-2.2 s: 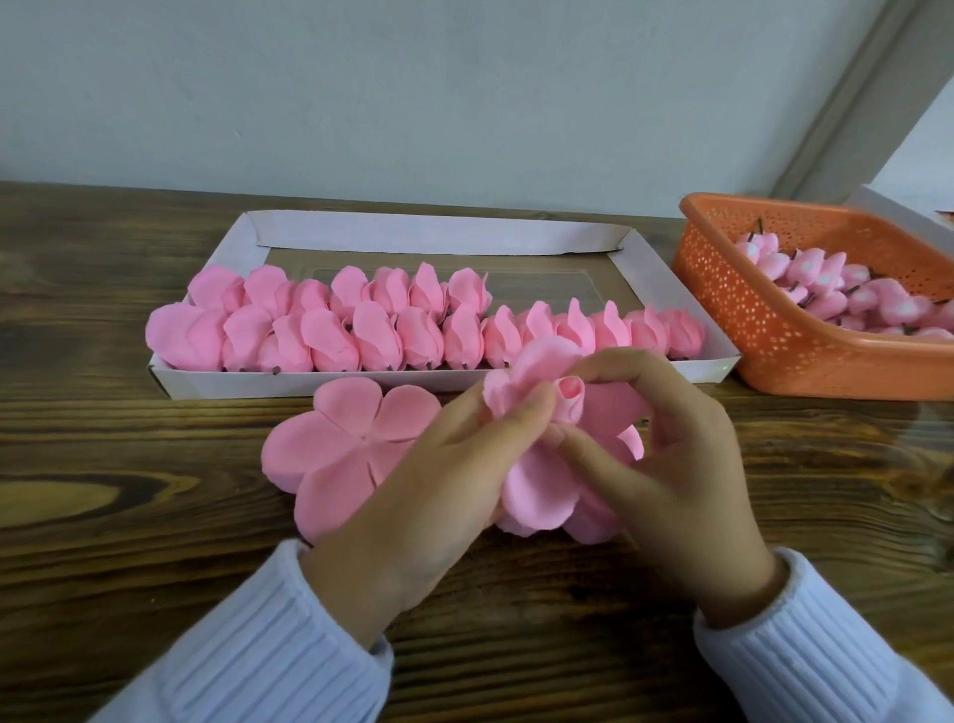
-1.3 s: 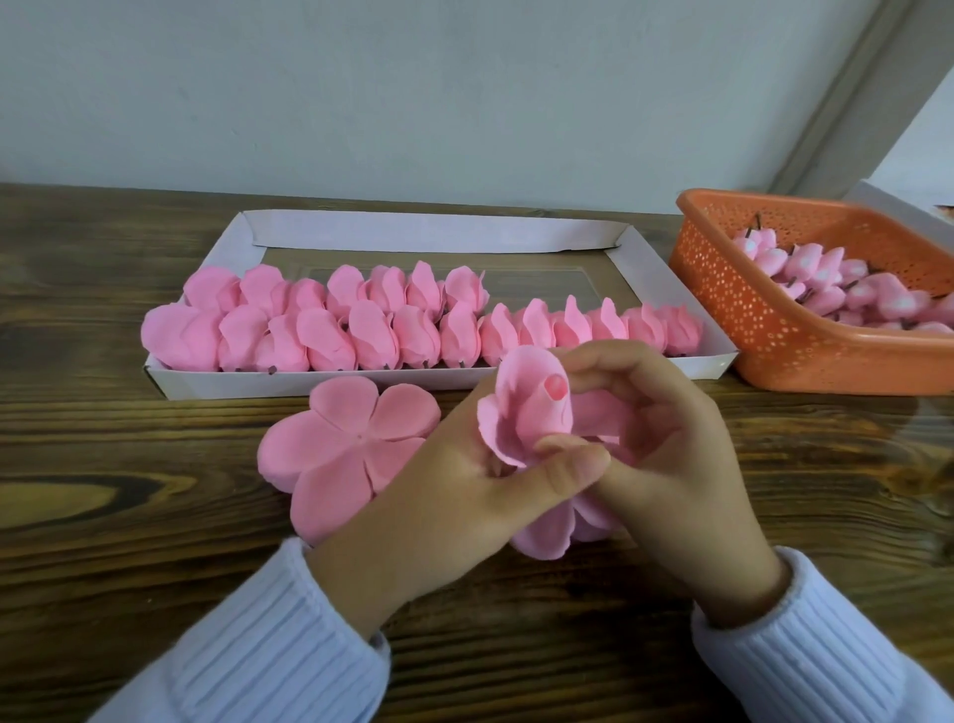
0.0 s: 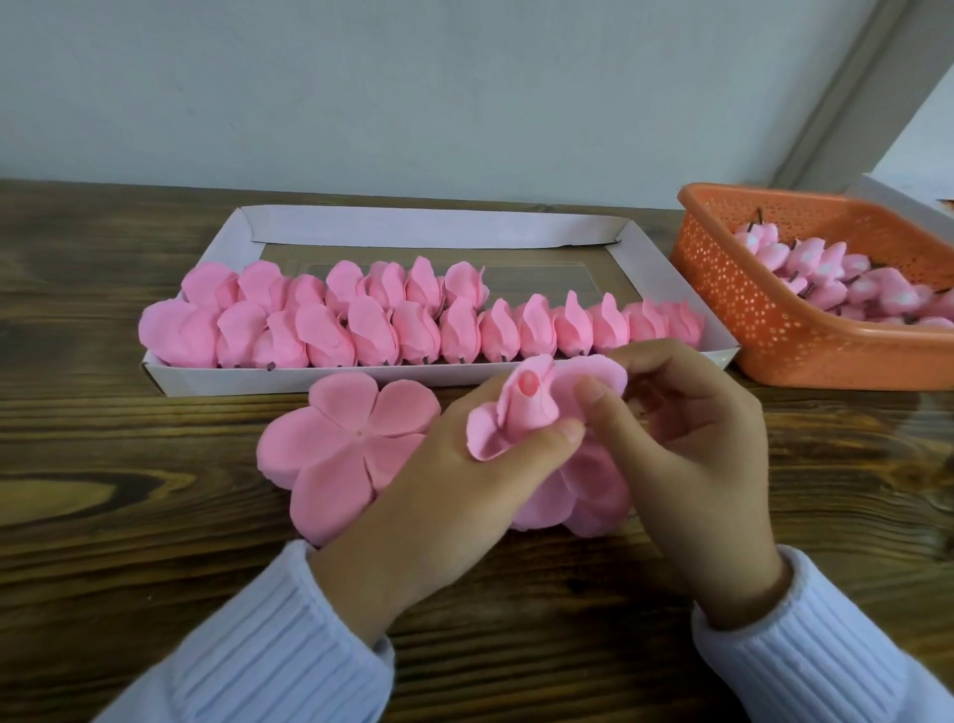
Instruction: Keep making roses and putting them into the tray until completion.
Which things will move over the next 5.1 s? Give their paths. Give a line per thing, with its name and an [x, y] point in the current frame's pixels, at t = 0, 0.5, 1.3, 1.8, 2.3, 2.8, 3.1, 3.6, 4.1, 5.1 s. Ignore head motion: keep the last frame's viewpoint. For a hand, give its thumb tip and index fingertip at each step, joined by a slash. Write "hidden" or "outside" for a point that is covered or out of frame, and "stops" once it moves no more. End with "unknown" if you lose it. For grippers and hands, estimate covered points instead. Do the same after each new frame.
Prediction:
pink foam rose: [531, 410] [529, 411] [549, 434] [502, 387] [522, 397] [515, 416] [514, 423] [485, 404] [480, 400] [491, 407]
left hand: [581, 420]/[619, 382] [601, 416]/[638, 426] [603, 471]/[613, 423] [564, 400]/[590, 390] [583, 400]/[599, 416] [611, 446]/[645, 422] [624, 473]/[626, 407] [572, 395]/[586, 345] [578, 392]/[607, 366] [585, 407]/[587, 428]
right hand: [573, 382]/[585, 384] [605, 378]/[599, 359] [581, 393]/[603, 368] [554, 418]/[566, 366] [547, 420]/[528, 386] [548, 434]/[484, 385] [556, 438]/[489, 384] [548, 408]/[529, 361] [560, 393]/[572, 386] [531, 444]/[537, 380]

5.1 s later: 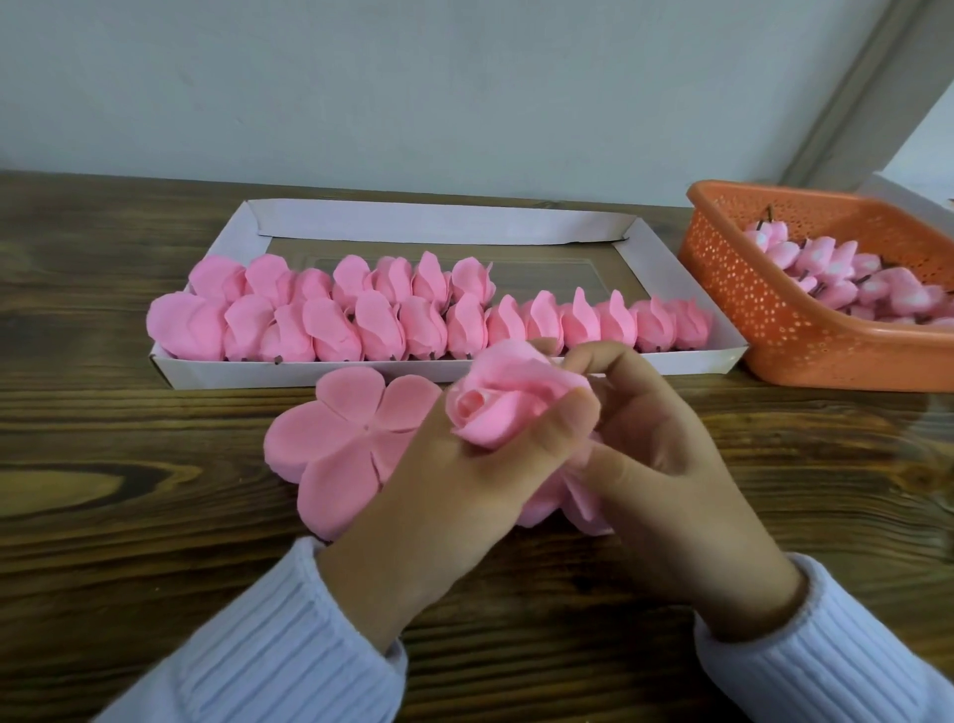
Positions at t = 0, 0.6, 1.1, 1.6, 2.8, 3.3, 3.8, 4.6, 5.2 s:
pink foam rose: [501, 402] [494, 402] [489, 401] [520, 423] [466, 389] [490, 397] [486, 404] [495, 416] [482, 413]

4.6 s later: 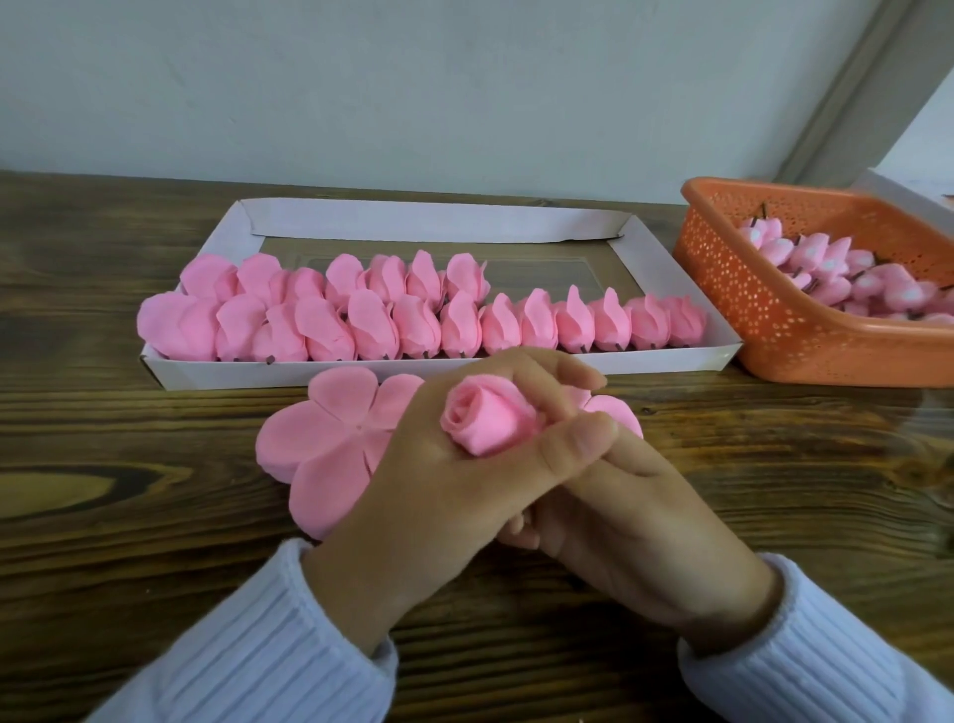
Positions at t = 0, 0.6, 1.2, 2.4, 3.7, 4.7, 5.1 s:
pink foam rose: [486, 414] [472, 412] [281, 353] [303, 360] [309, 360] [425, 373] [422, 375]
pink five-petal foam sheet: [358, 429] [358, 429] [358, 429] [358, 429] [408, 391] [487, 392] [484, 389]
left hand: [605, 428]/[600, 453] [580, 403]/[588, 462] [222, 257]/[253, 312] [254, 264]/[283, 325] [259, 267]/[289, 323] [415, 287]/[498, 251] [439, 292]/[528, 289]
right hand: [511, 427]/[463, 454] [511, 423]/[462, 497] [423, 374]/[424, 363] [415, 377]/[394, 363] [437, 334]/[434, 351] [480, 365]/[484, 350] [476, 366]/[485, 355]

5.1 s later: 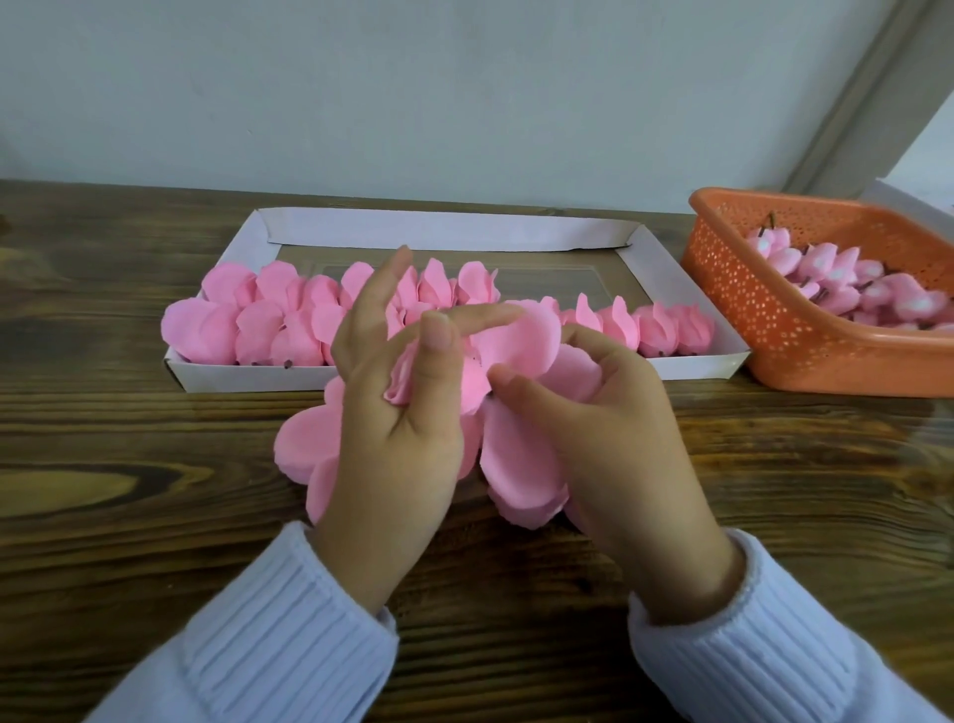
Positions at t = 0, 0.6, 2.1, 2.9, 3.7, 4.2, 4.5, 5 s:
pink foam rose: [440, 377] [437, 378] [460, 373] [496, 394] [471, 380] [453, 366] [427, 348] [484, 387]
pink five-petal foam sheet: [499, 391] [496, 388] [506, 394] [519, 409] [505, 414] [498, 411] [484, 400] [519, 388]
left hand: [457, 298]/[542, 296] [453, 315]/[494, 258] [465, 319]/[494, 259] [544, 360]/[530, 273] [552, 407]/[564, 323] [515, 347]/[556, 327] [485, 324]/[525, 305] [556, 379]/[558, 381]
right hand: [489, 370]/[497, 360] [492, 377]/[503, 335] [513, 358]/[497, 336] [525, 356]/[482, 379] [479, 409]/[455, 368] [490, 392]/[468, 355] [519, 364]/[516, 378] [534, 354]/[542, 355]

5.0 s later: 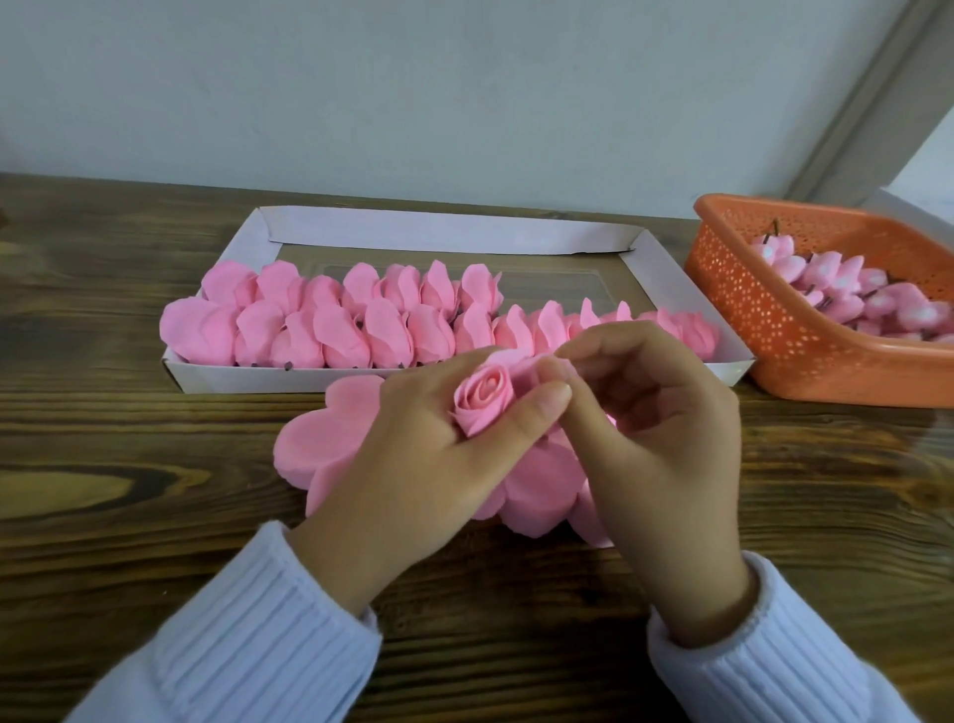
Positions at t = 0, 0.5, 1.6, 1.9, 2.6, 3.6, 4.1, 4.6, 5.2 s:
pink foam rose: [489, 395] [438, 364] [468, 387] [449, 364] [455, 367] [444, 369] [478, 380] [475, 404] [426, 358]
pink five-petal foam sheet: [529, 400] [498, 415] [527, 448] [514, 414] [527, 386] [508, 407] [535, 382] [535, 407] [518, 375]
left hand: [564, 389]/[564, 389] [477, 316]/[537, 377] [554, 378]/[609, 351] [552, 338]/[572, 321] [556, 348]/[577, 342] [532, 360]/[545, 368] [560, 429]/[587, 385] [581, 427]/[604, 390] [499, 334]/[527, 311]
right hand: [541, 363]/[550, 363] [465, 434]/[494, 359] [520, 393]/[489, 375] [546, 377]/[524, 349] [543, 362]/[550, 378] [513, 412]/[516, 360] [520, 392]/[495, 338] [511, 412]/[467, 373] [537, 366]/[538, 378]

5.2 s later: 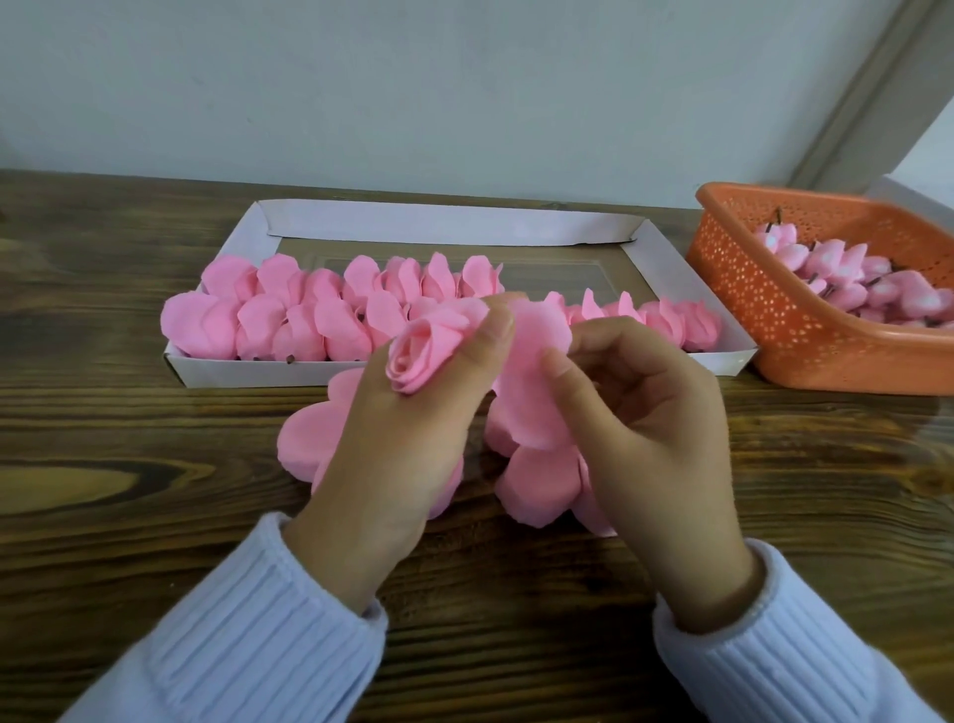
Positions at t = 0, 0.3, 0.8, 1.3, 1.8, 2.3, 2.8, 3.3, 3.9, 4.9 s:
pink foam rose: [429, 349] [429, 349] [444, 351] [493, 389] [439, 355] [454, 362] [481, 376] [441, 346] [496, 385] [480, 366]
pink five-petal foam sheet: [522, 365] [519, 387] [522, 367] [556, 360] [518, 372] [522, 391] [528, 374] [518, 376] [541, 366] [517, 354]
left hand: [503, 324]/[530, 301] [479, 293]/[519, 316] [518, 311]/[557, 356] [588, 387]/[569, 426] [515, 318]/[536, 369] [523, 332]/[542, 370] [582, 405]/[616, 359] [539, 333]/[538, 323] [585, 406]/[599, 378] [587, 401]/[579, 393]
right hand: [541, 356]/[542, 368] [551, 390]/[549, 400] [525, 372]/[539, 362] [561, 354]/[577, 390] [550, 372]/[560, 346] [482, 415]/[492, 347] [516, 407]/[489, 364] [525, 372]/[544, 350] [580, 340]/[621, 314] [504, 404]/[502, 434]

